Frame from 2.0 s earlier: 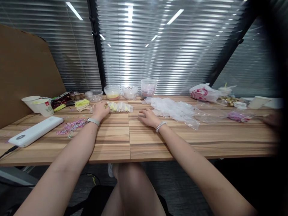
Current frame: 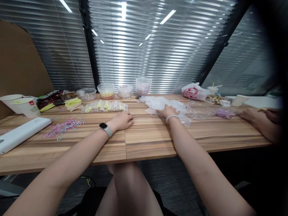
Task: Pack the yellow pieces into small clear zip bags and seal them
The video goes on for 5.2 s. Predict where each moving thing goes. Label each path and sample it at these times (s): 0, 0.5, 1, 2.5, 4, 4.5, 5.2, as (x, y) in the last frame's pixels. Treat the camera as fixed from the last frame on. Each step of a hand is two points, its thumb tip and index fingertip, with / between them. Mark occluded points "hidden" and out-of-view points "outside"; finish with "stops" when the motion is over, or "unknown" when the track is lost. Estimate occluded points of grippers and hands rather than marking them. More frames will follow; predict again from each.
small clear zip bag: hidden (156, 107) (148, 106) (135, 113) stops
yellow piece: hidden hidden hidden (198, 114) (198, 114) (198, 107) (197, 96)
left hand: (135, 121)/(134, 119) (135, 121)/(134, 119) (134, 121)/(135, 110) (138, 118)/(136, 106) (136, 118)/(138, 111) stops
right hand: (156, 109)/(165, 107) (161, 109)/(163, 106) (149, 100)/(149, 98) (136, 113)/(132, 105) (190, 100)/(196, 103) unknown

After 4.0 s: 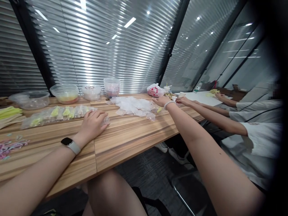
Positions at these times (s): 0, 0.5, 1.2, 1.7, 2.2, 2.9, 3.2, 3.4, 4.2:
small clear zip bag: (106, 121) (106, 120) (106, 120) (99, 114) (96, 114) (96, 114) stops
yellow piece: (159, 110) (158, 104) (157, 95) (107, 91) (104, 110) (97, 114) stops
left hand: (107, 123)/(108, 115) (107, 123)/(107, 115) (107, 122)/(108, 115) (104, 118)/(98, 106) (102, 117)/(97, 108) (103, 117)/(99, 109) (103, 118)/(99, 109) (104, 118)/(98, 108) (105, 120)/(93, 102)

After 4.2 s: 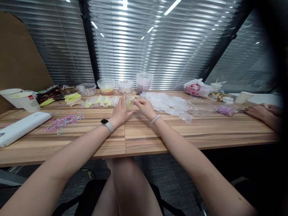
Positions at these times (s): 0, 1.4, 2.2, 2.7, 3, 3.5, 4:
small clear zip bag: (130, 103) (110, 96) hidden hidden hidden hidden hidden
yellow piece: (130, 104) (109, 96) hidden hidden hidden hidden hidden
left hand: (135, 111)/(127, 93) (110, 99)/(112, 95) (118, 104)/(117, 97) (139, 120)/(139, 116) stops
right hand: (134, 101)/(133, 104) (135, 104)/(135, 102) (135, 108)/(134, 104) (136, 114)/(133, 111) stops

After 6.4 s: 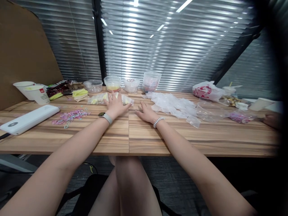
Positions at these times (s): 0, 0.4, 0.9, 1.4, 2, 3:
bunch of filled clear zip bags: (111, 100) (112, 99) (108, 96) (106, 94) stops
left hand: (131, 104)/(120, 93) (117, 101)/(106, 93) (113, 98)/(102, 92) (110, 98)/(103, 92) (78, 92)/(82, 90) (135, 113)/(134, 111)
right hand: (135, 112)/(140, 102) (120, 112)/(126, 97) (112, 103)/(117, 94) (112, 103)/(112, 93) (123, 98)/(132, 85) (134, 112)/(132, 111)

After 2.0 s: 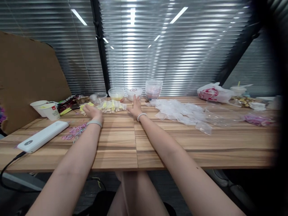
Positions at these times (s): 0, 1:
left hand: (86, 106)/(89, 104) (141, 122)/(140, 121)
right hand: (128, 108)/(135, 95) (140, 122)/(138, 121)

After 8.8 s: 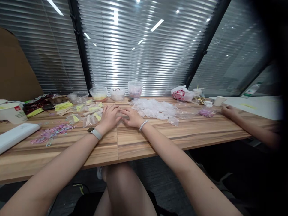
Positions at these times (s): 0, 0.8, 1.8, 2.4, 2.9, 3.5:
right hand: (123, 119)/(120, 113) (123, 123)/(117, 116) (122, 123)/(117, 112) stops

